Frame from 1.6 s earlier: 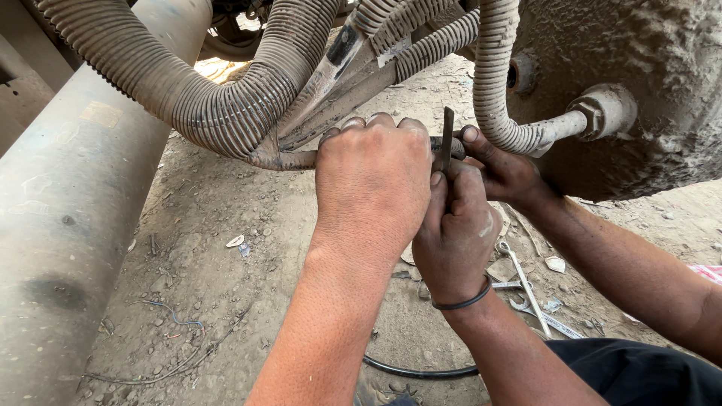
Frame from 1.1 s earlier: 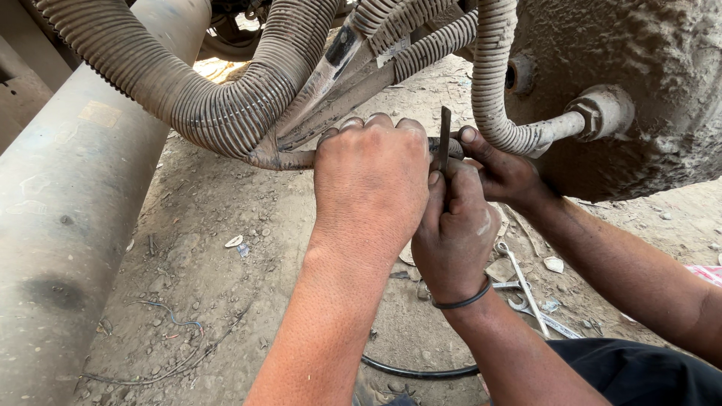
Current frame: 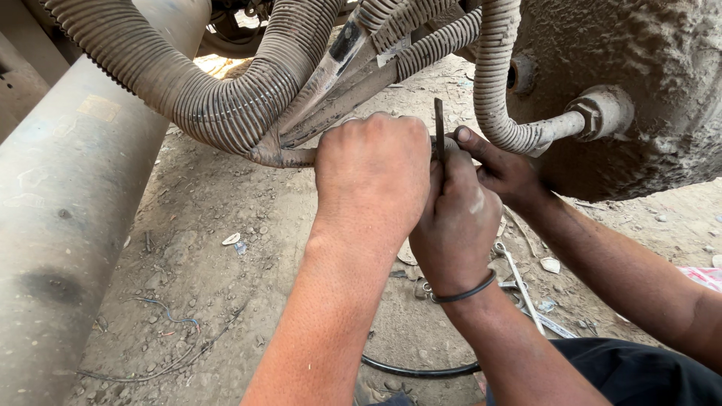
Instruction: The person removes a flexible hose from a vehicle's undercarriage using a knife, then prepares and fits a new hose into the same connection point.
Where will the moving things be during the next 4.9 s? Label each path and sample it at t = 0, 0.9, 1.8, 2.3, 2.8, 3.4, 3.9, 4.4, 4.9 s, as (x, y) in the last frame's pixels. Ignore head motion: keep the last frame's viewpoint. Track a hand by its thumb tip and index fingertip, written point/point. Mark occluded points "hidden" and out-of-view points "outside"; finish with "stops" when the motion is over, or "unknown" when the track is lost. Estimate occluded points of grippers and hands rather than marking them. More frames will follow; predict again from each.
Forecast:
thin metal knife blade: (440, 133) (445, 130) (442, 121) (451, 130) (453, 120) (458, 127) (461, 127) (449, 123) (460, 126)
left hand: (410, 154)/(396, 160) (406, 148)/(402, 151) (400, 145)/(402, 145) (430, 138)/(402, 144) (435, 135)/(408, 145) (439, 142)/(410, 146) (444, 138)/(411, 143) (420, 140)/(402, 150) (436, 140)/(408, 143)
right hand: (432, 162)/(434, 167) (413, 161)/(435, 158) (433, 149)/(446, 155) (405, 161)/(435, 148) (431, 147)/(442, 154) (423, 153)/(440, 154) (420, 159)/(443, 156) (452, 147)/(450, 165) (414, 158)/(442, 149)

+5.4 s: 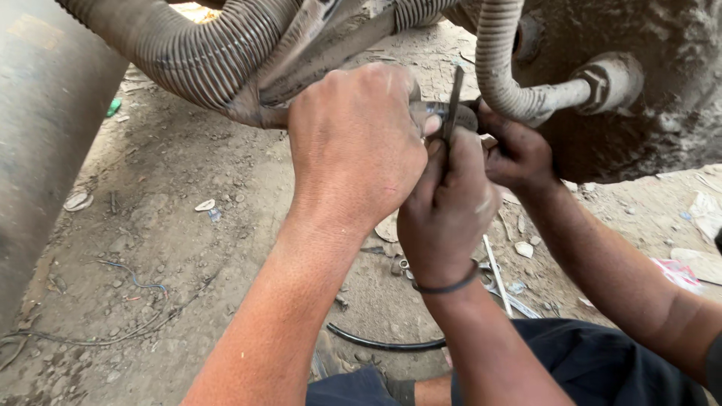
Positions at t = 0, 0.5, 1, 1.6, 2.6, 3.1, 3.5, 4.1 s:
thin metal knife blade: (453, 104) (449, 92) (457, 111) (455, 134) (459, 135) (463, 159) (456, 144) (447, 141)
dusty black flexible hose: (280, 117) (287, 115) (288, 121) (286, 126) (295, 127) (292, 128) (297, 128) (305, 128)
left hand: (434, 112)/(398, 125) (432, 102)/(399, 121) (433, 121)/(401, 132) (427, 141)/(402, 146) (433, 156)/(424, 143) (435, 157)/(426, 146) (431, 163)/(424, 147) (429, 156)/(424, 149)
right hand: (435, 136)/(432, 137) (452, 122)/(449, 138) (433, 140)/(432, 134) (463, 168)/(418, 166) (458, 170)/(431, 202) (437, 186)/(411, 175) (457, 181)/(432, 215) (459, 156)/(459, 189)

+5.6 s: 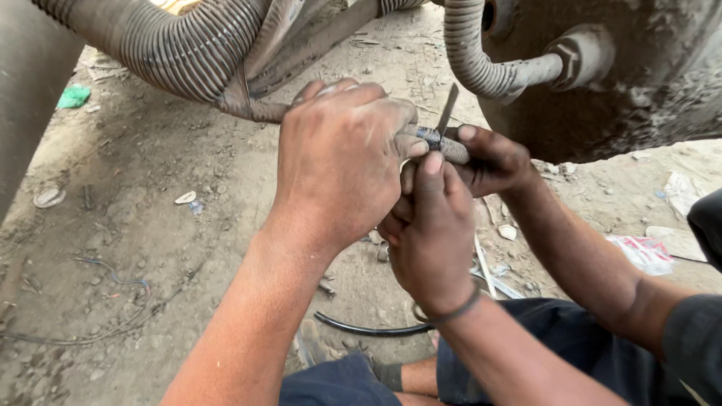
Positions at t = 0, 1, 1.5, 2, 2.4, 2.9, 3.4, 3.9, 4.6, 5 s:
thin metal knife blade: (446, 115) (436, 141) (378, 134) (333, 217) (355, 148) (329, 97) (299, 16) outside outside outside
dusty black flexible hose: (273, 113) (273, 114) (342, 68) (298, 61) (294, 37) (242, 25) (234, 46) (236, 25) (242, 21) (249, 22)
left hand: (414, 129)/(408, 126) (413, 143)/(403, 128) (379, 60)/(361, 68) (333, 102)/(325, 68) (307, 56)/(295, 41) (302, 36)/(275, 29) (263, 62)/(256, 32) (298, 34)/outside (289, 38)/(281, 3) (282, 31)/(277, 7)
right hand: (437, 156)/(410, 186) (429, 170)/(405, 203) (382, 166)/(365, 206) (340, 240)/(329, 241) (358, 172)/(338, 179) (289, 114)/(303, 120) (244, 45)/(297, 67) (264, 24)/(310, 54) (278, 16)/(309, 60) (282, 15)/(311, 60)

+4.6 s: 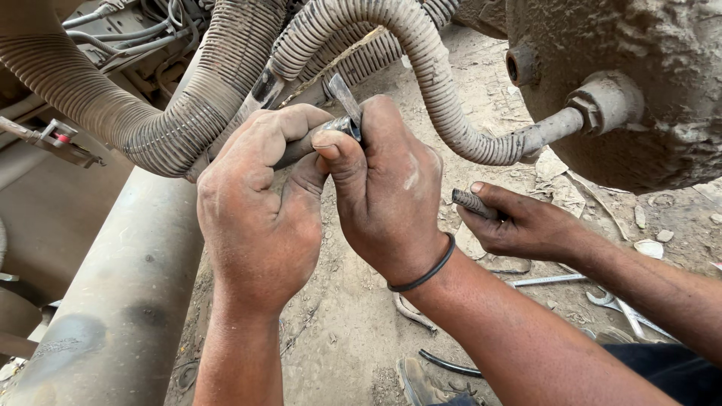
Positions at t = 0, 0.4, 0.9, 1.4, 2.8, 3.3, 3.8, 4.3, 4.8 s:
thin metal knife blade: (346, 101) (349, 104) (352, 106) (356, 108) (365, 141) (336, 117) (334, 120) (329, 109) (343, 102)
dusty black flexible hose: (300, 147) (306, 143) (314, 140) (321, 137) (330, 137) (325, 146) (321, 148) (321, 141) (324, 136)
left hand: (334, 146)/(324, 126) (330, 141)/(323, 127) (329, 137)/(326, 127) (331, 129)/(332, 117) (318, 144)/(324, 121) (314, 146)/(314, 142) (313, 152)/(311, 140) (317, 146)/(317, 129) (334, 138)/(324, 126)
right hand: (318, 145)/(356, 151) (323, 139)/(358, 149) (328, 133)/(349, 150) (338, 125)/(348, 159) (322, 164)/(364, 201) (302, 152)/(350, 166) (301, 158)/(347, 159) (301, 158)/(350, 146) (319, 149)/(362, 142)

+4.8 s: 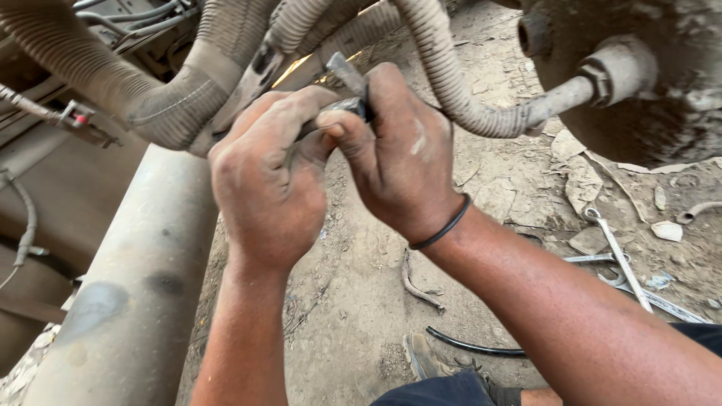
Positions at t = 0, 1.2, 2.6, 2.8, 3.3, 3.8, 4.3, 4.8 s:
thin metal knife blade: (349, 77) (334, 69) (365, 106) (396, 122) (376, 105) (366, 116) stops
dusty black flexible hose: (329, 112) (292, 119) (300, 126) (300, 136) (305, 141) (324, 123) (331, 118) (328, 119)
left hand: (339, 114)/(330, 102) (331, 113)/(325, 82) (335, 126)/(327, 107) (329, 145)/(321, 122) (331, 147)/(324, 127) (335, 136)/(330, 103) (337, 132)/(339, 97) (336, 136)/(339, 96)
right hand: (324, 124)/(368, 118) (303, 120)/(351, 103) (316, 139)/(353, 146) (349, 158)/(350, 157) (376, 129)/(350, 160) (383, 140)/(353, 170) (387, 136)/(358, 161) (381, 137)/(357, 162)

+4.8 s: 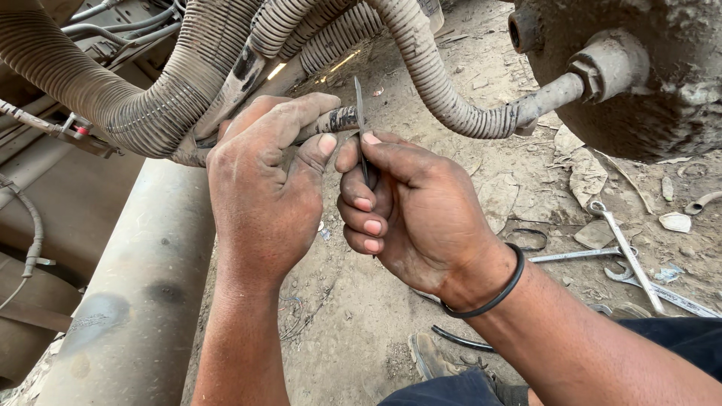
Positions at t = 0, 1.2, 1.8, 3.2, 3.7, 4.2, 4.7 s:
thin metal knife blade: (361, 118) (365, 118) (365, 114) (383, 116) (369, 110) stops
dusty black flexible hose: (322, 123) (333, 123) (332, 119) (338, 115) (337, 114) (336, 118) (344, 123)
left hand: (330, 140)/(331, 100) (340, 133)/(338, 98) (341, 130)/(340, 101) (349, 123)/(342, 98) (346, 124)/(341, 96) (346, 127)/(342, 101) (354, 134)/(348, 109)
right hand: (376, 139)/(352, 165) (378, 142)/(362, 169) (375, 140)/(361, 166) (390, 133)/(374, 160) (382, 132)/(371, 160) (382, 131)/(370, 162) (389, 131)/(377, 163)

